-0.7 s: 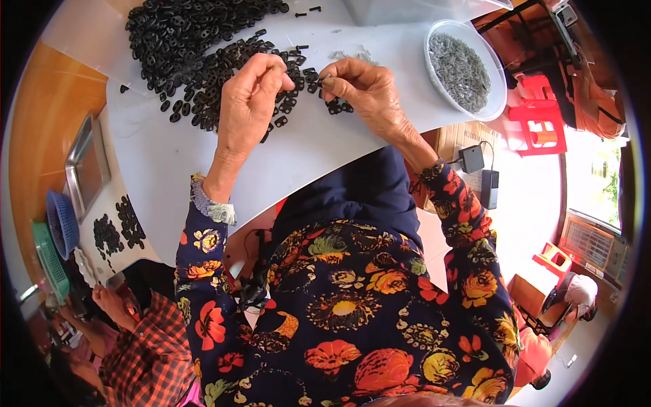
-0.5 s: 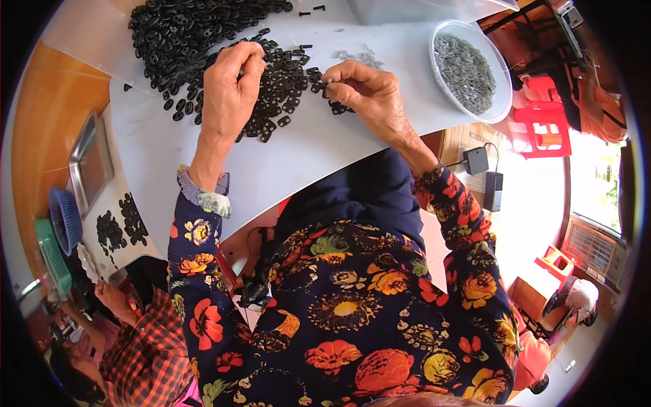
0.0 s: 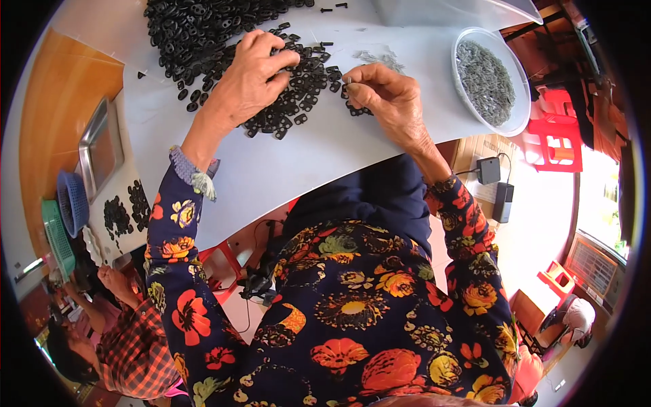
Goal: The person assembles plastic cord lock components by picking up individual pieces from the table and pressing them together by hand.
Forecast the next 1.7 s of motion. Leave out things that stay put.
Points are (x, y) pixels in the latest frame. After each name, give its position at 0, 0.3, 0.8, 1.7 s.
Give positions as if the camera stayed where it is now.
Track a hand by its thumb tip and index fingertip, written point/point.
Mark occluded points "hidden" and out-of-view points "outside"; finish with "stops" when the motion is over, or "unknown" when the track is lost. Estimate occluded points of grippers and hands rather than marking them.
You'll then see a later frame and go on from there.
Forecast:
left hand: (278, 60)/(287, 51) (244, 57)/(250, 51) (268, 63)/(267, 58) (283, 64)/(288, 50)

